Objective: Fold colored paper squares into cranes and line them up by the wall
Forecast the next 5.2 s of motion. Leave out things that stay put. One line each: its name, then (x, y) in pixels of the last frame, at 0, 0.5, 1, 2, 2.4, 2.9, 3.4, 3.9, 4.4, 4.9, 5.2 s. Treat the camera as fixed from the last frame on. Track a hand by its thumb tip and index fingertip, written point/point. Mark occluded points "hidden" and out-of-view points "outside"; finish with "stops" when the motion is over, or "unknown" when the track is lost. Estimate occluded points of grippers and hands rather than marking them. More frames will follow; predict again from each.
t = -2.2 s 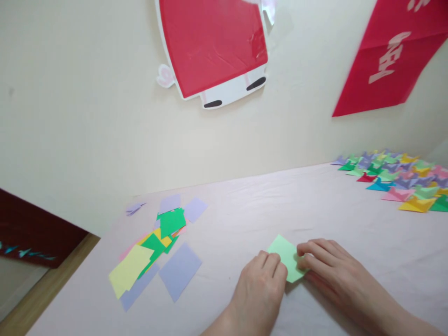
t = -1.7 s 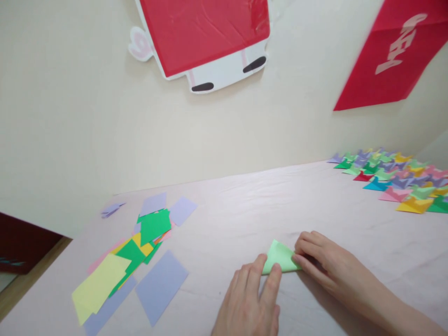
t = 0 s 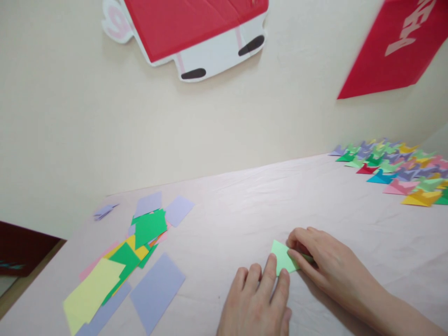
light green paper square: (282, 259) (283, 260) (284, 259) (279, 265) (273, 251) (270, 251) (270, 250) (270, 251) (273, 249) stops
left hand: (291, 304)/(285, 272) (285, 305)/(273, 280) (262, 305)/(256, 285) (270, 291)/(278, 275) (272, 290)/(269, 265) (271, 287)/(268, 268) (307, 321)/(272, 263) (304, 319)/(275, 263) (305, 318)/(276, 266) stops
right hand: (292, 250)/(293, 256) (297, 261)/(284, 253) (324, 255)/(306, 244) (299, 257)/(287, 263) (286, 254)/(291, 265) (277, 241)/(274, 242) (276, 240)/(274, 247) (276, 238)/(272, 245) (279, 255)/(272, 247) (300, 256)/(279, 243) (313, 250)/(287, 233)

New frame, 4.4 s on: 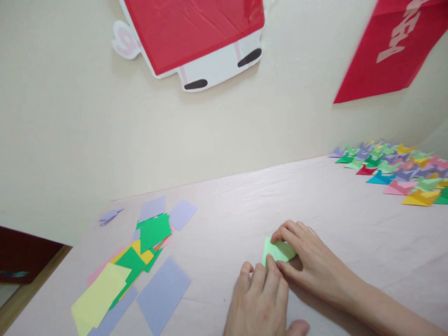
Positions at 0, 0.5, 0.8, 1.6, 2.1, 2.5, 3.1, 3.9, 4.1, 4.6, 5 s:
light green paper square: (277, 251) (278, 252) (279, 252) (275, 254) (279, 275) (288, 281) (279, 261) stops
left hand: (311, 320)/(280, 268) (309, 321)/(280, 269) (312, 319)/(283, 267) (278, 313)/(259, 282) (274, 312)/(262, 268) (275, 309)/(276, 276) (269, 296)/(280, 279) (277, 299)/(283, 275) stops
right hand: (283, 257)/(276, 249) (303, 258)/(282, 245) (316, 252)/(290, 235) (293, 256)/(278, 244) (295, 265)/(283, 262) (303, 269)/(295, 282) (287, 254)/(287, 256) (281, 245)/(285, 254) stops

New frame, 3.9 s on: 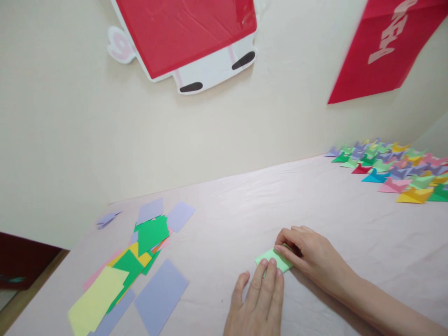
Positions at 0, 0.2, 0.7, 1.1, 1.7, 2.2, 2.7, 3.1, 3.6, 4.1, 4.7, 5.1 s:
light green paper square: (276, 259) (275, 259) (275, 258) (276, 259) (277, 256) (278, 258) (276, 261) (278, 261) (282, 263) (280, 256) (274, 247) (270, 246)
left hand: (274, 298)/(280, 275) (273, 297)/(279, 273) (274, 297)/(278, 272) (275, 296)/(278, 272) (278, 297)/(280, 272) (286, 303)/(275, 279) outside/(268, 285) (280, 328)/(258, 280) (258, 268)/(265, 244) (274, 275)/(283, 264) (262, 289)/(269, 254) (304, 323)/(277, 263)
right hand: (278, 244)/(282, 254) (277, 244)/(281, 253) (276, 243)/(280, 251) (277, 243)/(281, 251) (278, 254)/(275, 258) (286, 266)/(274, 257) (303, 265)/(277, 250) (313, 262)/(281, 243) (314, 277)/(292, 263) (318, 284)/(276, 265) (282, 243)/(289, 253) (278, 240)/(288, 248)

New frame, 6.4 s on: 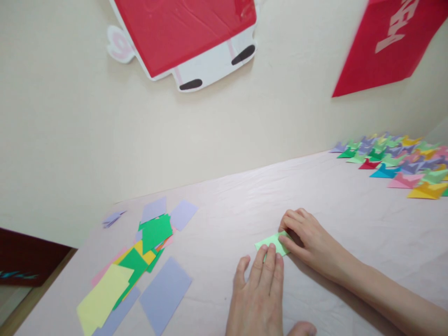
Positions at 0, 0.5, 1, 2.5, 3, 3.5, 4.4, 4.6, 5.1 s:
light green paper square: (273, 244) (274, 243) (277, 244) (276, 255) (277, 255) (269, 249) (245, 234) (248, 235) (247, 241)
right hand: (281, 235)/(284, 240) (283, 234)/(277, 238) (286, 251)/(276, 242) (302, 260)/(277, 237) (294, 259)/(277, 238) (278, 244)/(283, 252) (267, 236)/(259, 233) (264, 238)/(259, 235) (263, 242)/(260, 244)

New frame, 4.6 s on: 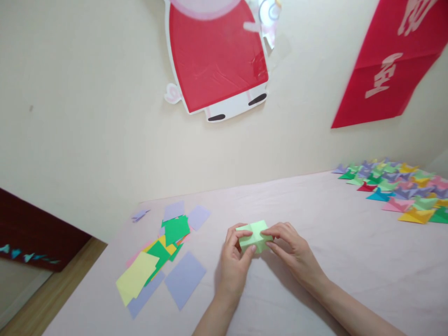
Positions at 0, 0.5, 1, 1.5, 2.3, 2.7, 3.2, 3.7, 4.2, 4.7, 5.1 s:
light green paper square: (254, 237) (253, 241) (254, 241) (255, 237) (256, 241) (255, 244) (255, 245) (254, 244) (256, 244) (256, 248) (256, 249)
left hand: (255, 246)/(251, 236) (259, 246)/(253, 237) (260, 247)/(253, 239) (254, 245)/(247, 233) (263, 248)/(257, 235) (259, 241)/(251, 232) (258, 240)/(250, 230) (253, 238)/(251, 231) (254, 239)/(253, 242) (254, 240)/(254, 245) (254, 240)/(254, 246)
right hand: (268, 241)/(263, 238) (266, 243)/(264, 245) (267, 243)/(263, 241) (266, 241)/(263, 237) (269, 240)/(266, 242) (265, 242)/(261, 243) (263, 243)/(264, 243) (268, 239)/(266, 243) (266, 242)/(267, 244) (266, 242)/(267, 246) (265, 242)/(264, 243)

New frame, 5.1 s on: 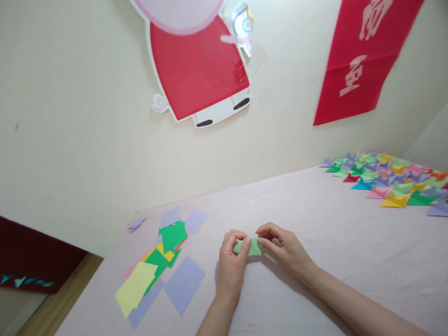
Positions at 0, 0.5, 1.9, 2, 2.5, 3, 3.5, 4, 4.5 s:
light green paper square: (251, 246) (253, 234) (259, 247) (259, 247) (254, 245) (256, 244) (261, 244) (264, 248) (266, 252)
left hand: (249, 238)/(249, 244) (255, 241)/(257, 247) (255, 243)/(257, 244) (254, 241)/(256, 245) (255, 240)/(255, 244) (259, 243)/(260, 249) (257, 255)/(259, 264) (277, 284)/(269, 257) (278, 295)/(269, 261)

